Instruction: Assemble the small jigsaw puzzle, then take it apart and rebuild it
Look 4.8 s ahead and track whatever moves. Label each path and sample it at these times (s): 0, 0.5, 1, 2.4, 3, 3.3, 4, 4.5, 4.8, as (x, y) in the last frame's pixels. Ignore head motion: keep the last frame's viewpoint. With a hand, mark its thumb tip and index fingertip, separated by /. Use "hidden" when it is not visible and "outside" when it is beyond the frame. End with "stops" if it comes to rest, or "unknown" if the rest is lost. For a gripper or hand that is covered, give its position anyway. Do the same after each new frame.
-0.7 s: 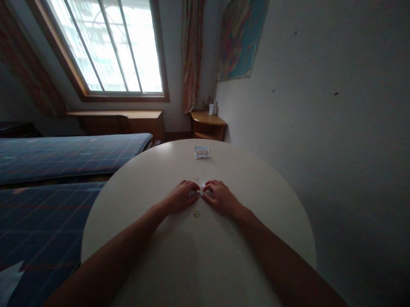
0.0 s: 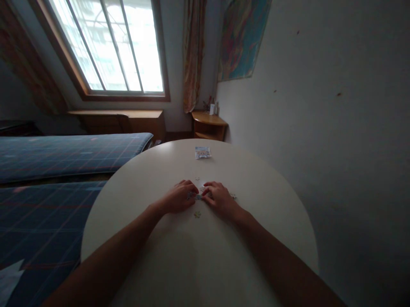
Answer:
left hand: (193, 198)/(198, 195) (198, 195)/(198, 195) (191, 188)/(193, 187) (195, 193)/(197, 190) (195, 196)/(195, 196) (195, 188)/(197, 189) (199, 195)/(200, 193) (202, 196)/(204, 189) (200, 192)/(203, 191)
right hand: (203, 198)/(203, 196) (203, 196)/(203, 195) (206, 203)/(208, 184) (213, 181)/(209, 180) (215, 199)/(213, 195) (217, 194)/(212, 189) (212, 198)/(208, 191) (215, 194)/(210, 190) (213, 192)/(207, 188)

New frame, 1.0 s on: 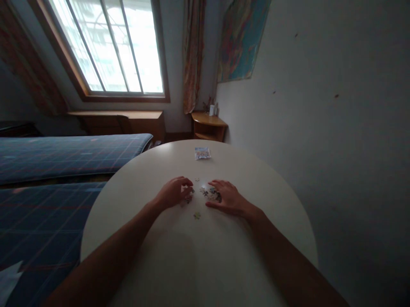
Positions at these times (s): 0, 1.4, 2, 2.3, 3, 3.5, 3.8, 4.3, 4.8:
left hand: (191, 188)/(192, 188) (195, 194)/(197, 191) (195, 197)/(195, 197) (194, 189)/(197, 190) (199, 195)/(200, 194) (201, 196)/(204, 190) (200, 193)/(202, 191) (196, 196)/(200, 191) (202, 201)/(206, 193)
right hand: (206, 204)/(208, 184) (213, 182)/(209, 181) (215, 200)/(213, 196) (217, 195)/(212, 190) (212, 199)/(208, 192) (215, 195)/(209, 191) (213, 193)/(207, 189) (208, 199)/(203, 194) (205, 201)/(207, 197)

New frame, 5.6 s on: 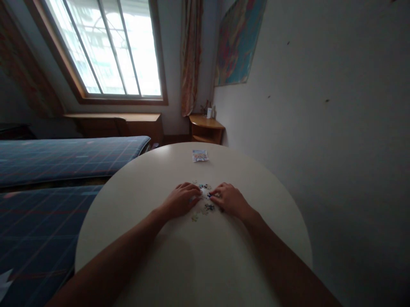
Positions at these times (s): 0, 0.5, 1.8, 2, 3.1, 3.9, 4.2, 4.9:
pile of small jigsaw puzzle pieces: (204, 199) (205, 200) (199, 196) (199, 195) (199, 198) (192, 198) (193, 200) (199, 197)
left hand: (199, 199)/(203, 197) (200, 202)/(203, 197) (197, 194)/(198, 189) (197, 190)/(197, 190) (183, 202)/(182, 195) (191, 191)/(193, 191) (197, 193)/(199, 193) (191, 197)/(191, 191)
right hand: (211, 198)/(210, 195) (211, 204)/(212, 198) (197, 204)/(196, 189) (198, 200)/(197, 191) (207, 212)/(210, 186) (207, 193)/(198, 190) (198, 196)/(196, 188) (201, 207)/(204, 183)

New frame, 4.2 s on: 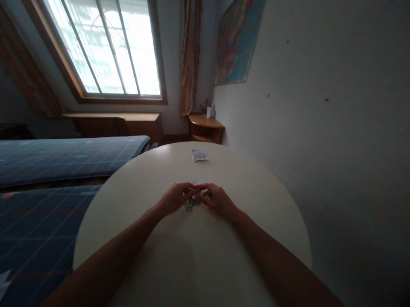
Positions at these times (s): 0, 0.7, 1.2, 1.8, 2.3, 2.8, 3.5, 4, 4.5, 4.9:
pile of small jigsaw puzzle pieces: (193, 200) (199, 196) (192, 200) (193, 201) (169, 182) (163, 179) (159, 179) stops
left hand: (196, 192)/(198, 192) (190, 196)/(191, 190) (182, 201)/(185, 193) (195, 190)/(194, 178) (166, 167)/(168, 165) unknown
right hand: (198, 196)/(196, 188) (201, 206)/(204, 183) (188, 215)/(193, 186) (184, 211)/(192, 182) (162, 192)/(169, 174) (158, 186)/(158, 172) (201, 193)/(205, 179) stops

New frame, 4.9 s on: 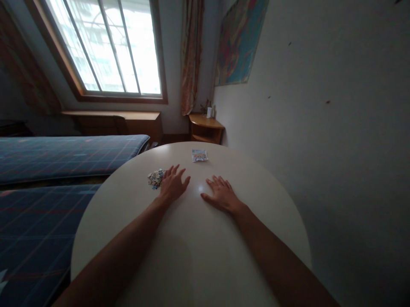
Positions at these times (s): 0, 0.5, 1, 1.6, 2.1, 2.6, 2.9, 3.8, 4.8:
pile of small jigsaw puzzle pieces: (158, 179) (160, 176) (169, 177) (197, 188) (194, 191) stops
left hand: (188, 177)/(185, 170) (172, 174)/(163, 167) (179, 177)/(176, 171) (204, 189)/(205, 179) (190, 182)/(191, 180) (187, 185)/(189, 184) (186, 182)/(192, 180) (187, 182)/(189, 183) (181, 180)/(183, 180)
right hand: (201, 194)/(207, 179) (201, 194)/(207, 180) (201, 194)/(207, 179) (205, 195)/(208, 181) (206, 192)/(204, 187) (211, 186)/(210, 186) (215, 185)/(213, 184) (209, 187)/(206, 184) (200, 198)/(199, 198)

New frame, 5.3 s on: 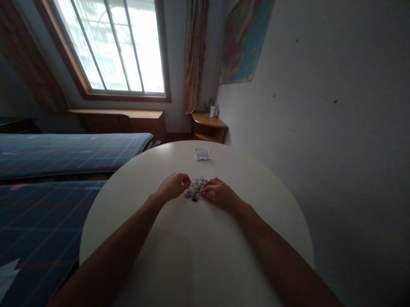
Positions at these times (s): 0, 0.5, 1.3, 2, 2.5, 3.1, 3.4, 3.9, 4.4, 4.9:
left hand: (188, 183)/(189, 184) (191, 191)/(192, 189) (189, 187)/(189, 186) (181, 179)/(184, 179) (182, 183)/(185, 184) (187, 190)/(187, 190) (184, 187)/(186, 188) (179, 190)/(181, 191) (188, 188)/(187, 188) (192, 192)/(189, 192)
right hand: (203, 194)/(202, 195) (204, 189)/(203, 189) (206, 189)/(205, 187) (204, 191)/(203, 187) (203, 200)/(202, 198) (205, 196)/(206, 197) (206, 196)/(208, 197) (203, 192)/(201, 186) (204, 191)/(205, 189) (203, 190)/(206, 191)

